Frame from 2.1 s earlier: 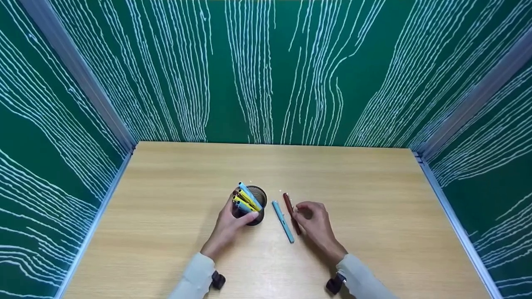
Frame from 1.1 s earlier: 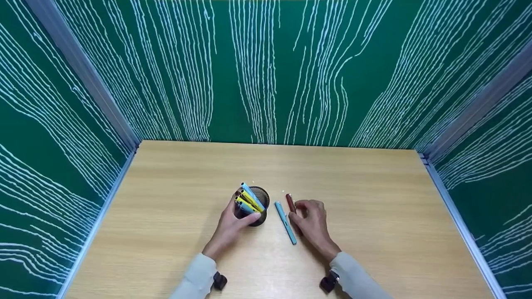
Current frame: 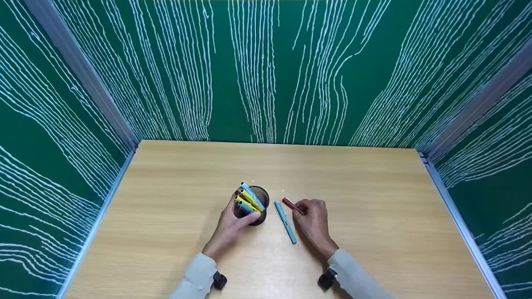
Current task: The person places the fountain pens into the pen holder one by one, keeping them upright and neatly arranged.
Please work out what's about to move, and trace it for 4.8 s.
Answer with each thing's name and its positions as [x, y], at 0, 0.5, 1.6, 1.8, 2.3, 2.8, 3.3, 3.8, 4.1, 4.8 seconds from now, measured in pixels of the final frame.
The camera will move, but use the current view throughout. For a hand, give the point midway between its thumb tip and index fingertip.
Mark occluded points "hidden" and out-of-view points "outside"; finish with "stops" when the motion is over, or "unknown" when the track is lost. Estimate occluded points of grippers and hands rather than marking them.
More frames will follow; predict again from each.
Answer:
dark red fountain pen: [300, 211] [302, 212] [313, 207] [315, 206] [315, 204] [313, 203] [311, 201] [308, 199] [308, 199] [302, 199]
right hand: [306, 208] [308, 209] [319, 206] [322, 204] [324, 202] [322, 200] [319, 198] [318, 197] [316, 196] [311, 196]

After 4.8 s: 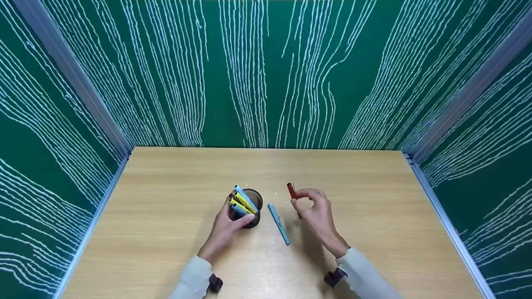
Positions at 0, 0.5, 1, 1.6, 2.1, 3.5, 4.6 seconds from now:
dark red fountain pen: [294, 199] [291, 199] [285, 196] [277, 196] [271, 193] [248, 193] [242, 207]
right hand: [303, 197] [300, 196] [293, 193] [284, 193] [278, 190] [255, 190] [280, 200]

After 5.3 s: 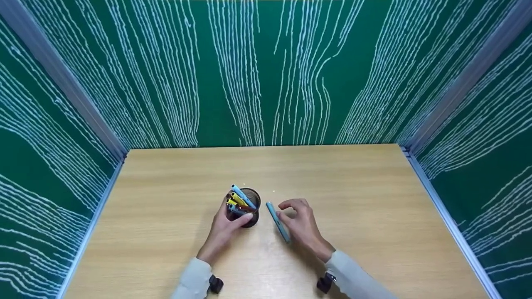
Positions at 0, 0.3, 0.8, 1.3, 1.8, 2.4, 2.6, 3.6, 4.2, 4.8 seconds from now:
light blue fountain pen: [278, 222] [278, 222] [278, 222] [275, 218] [276, 216] [276, 217] [278, 217] [286, 206] [283, 201] [278, 200]
right hand: [288, 208] [290, 210] [292, 214] [286, 216] [283, 216] [283, 215] [284, 215] [293, 199] [292, 195] [287, 194]

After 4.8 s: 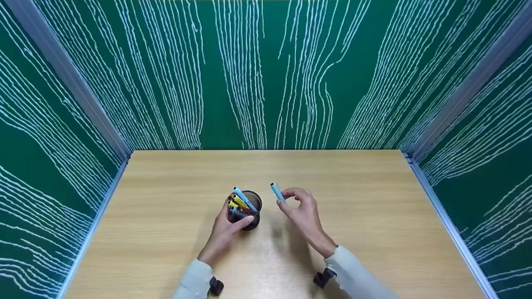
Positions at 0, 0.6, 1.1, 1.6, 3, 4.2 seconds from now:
light blue fountain pen: [282, 200] [274, 198] [267, 198] [262, 197] [249, 201] [249, 203]
right hand: [289, 197] [281, 194] [275, 194] [270, 193] [257, 196] [258, 200]

